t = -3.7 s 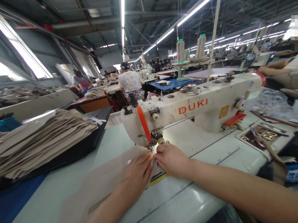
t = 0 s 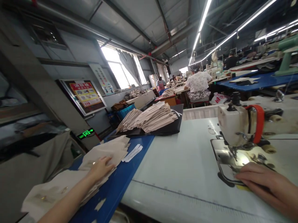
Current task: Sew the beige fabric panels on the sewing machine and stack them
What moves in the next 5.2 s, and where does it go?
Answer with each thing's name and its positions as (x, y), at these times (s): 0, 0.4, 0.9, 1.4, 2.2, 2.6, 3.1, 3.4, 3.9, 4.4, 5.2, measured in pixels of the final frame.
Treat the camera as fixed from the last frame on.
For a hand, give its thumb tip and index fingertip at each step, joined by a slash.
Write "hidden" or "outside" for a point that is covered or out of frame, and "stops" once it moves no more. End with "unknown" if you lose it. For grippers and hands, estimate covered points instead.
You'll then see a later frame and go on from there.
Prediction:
beige zippered fabric panel: (106, 152) (104, 154) (105, 153) (104, 154) (91, 147) (109, 143) (189, 185) (199, 171) (195, 172) (192, 166) (194, 171)
left hand: (115, 163)/(113, 162) (116, 162)/(113, 165) (113, 159)/(111, 160) (114, 167)/(111, 167) (83, 145)/(85, 145) (102, 124)/(106, 120) (223, 184)/(236, 183) (256, 200)/(253, 199) (201, 184)/(207, 167) (202, 181)/(205, 161) (134, 154)/(136, 156)
right hand: (243, 184)/(234, 182) (243, 182)/(235, 180) (245, 182)/(236, 181) (246, 183)/(236, 180) (244, 182)/(235, 181) (242, 179)/(236, 182) (242, 174)/(233, 175) (248, 180)/(235, 183) (239, 185)/(234, 182) (241, 180)/(241, 183) (242, 185)/(233, 182)

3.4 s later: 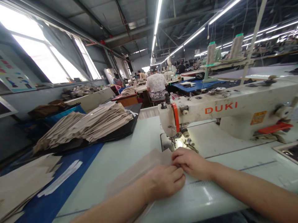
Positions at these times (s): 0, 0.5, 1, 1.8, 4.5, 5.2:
white label strip: hidden hidden hidden (65, 177) (165, 160) (164, 172)
left hand: (182, 179)/(182, 178) (149, 183)/(155, 164) (150, 180)/(153, 159) (62, 181)/(68, 183) (155, 167)/(159, 163) unknown
right hand: (180, 165)/(173, 170) (174, 171)/(171, 170) (174, 167)/(175, 169) (176, 170)/(171, 170) unknown

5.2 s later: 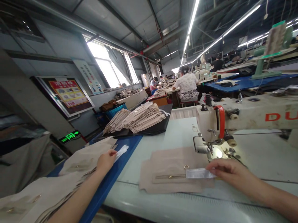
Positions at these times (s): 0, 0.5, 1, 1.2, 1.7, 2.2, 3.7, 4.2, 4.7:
beige zippered fabric panel: (176, 171) (176, 171) (176, 171) (176, 171) (176, 171) (173, 159) (176, 159) (175, 159) (173, 160)
white label strip: (200, 173) (199, 169) (204, 156) (202, 160) (200, 157) (205, 158) (207, 159) (206, 159) hidden
right hand: (208, 171)/(207, 176) (208, 165)/(205, 167) unknown

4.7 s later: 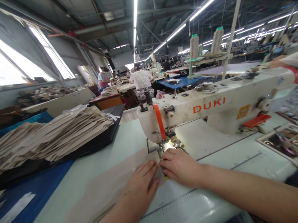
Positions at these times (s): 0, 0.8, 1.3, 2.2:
beige zippered fabric panel: (119, 189) (129, 176) stops
left hand: (155, 178)/(159, 165) (162, 170)/(165, 159) (160, 164)/(164, 155) (161, 165)/(165, 155)
right hand: (162, 171)/(163, 168) (167, 159)/(168, 161) stops

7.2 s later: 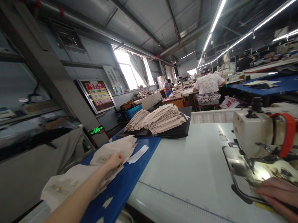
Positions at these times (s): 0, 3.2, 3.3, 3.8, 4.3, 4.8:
beige zippered fabric panel: (113, 151) (94, 130) (111, 124) (189, 182) (197, 181) (208, 183)
left hand: (126, 160)/(124, 159) (100, 123)/(102, 128) (118, 123)/(120, 125) (240, 206)/(234, 203) (227, 191)/(223, 172) (177, 160)/(180, 156)

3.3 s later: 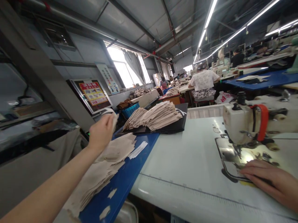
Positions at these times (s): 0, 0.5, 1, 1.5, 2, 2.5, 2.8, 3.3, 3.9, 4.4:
beige zippered fabric panel: (111, 123) (185, 170) (192, 168) (201, 169) (199, 166) stops
white label strip: hidden hidden hidden hidden (142, 145) (142, 145) (145, 143) (244, 168) (250, 168) (233, 162)
left hand: (118, 121)/(120, 123) (228, 186)/(224, 184) (218, 175)/(216, 160) (174, 153)/(178, 148) (140, 149)/(141, 151) (140, 148)/(141, 150) (143, 145)/(144, 146) (235, 168)/(238, 165) (243, 171)/(248, 170) (226, 159)/(229, 165)
right hand: (245, 175)/(240, 177) (243, 170)/(242, 178) (243, 182)/(232, 181) (243, 190)/(233, 186) (245, 184)/(235, 181) (247, 186)/(235, 182) (243, 180)/(234, 180) (244, 162)/(244, 174) (240, 157)/(243, 168) (246, 185)/(238, 184)

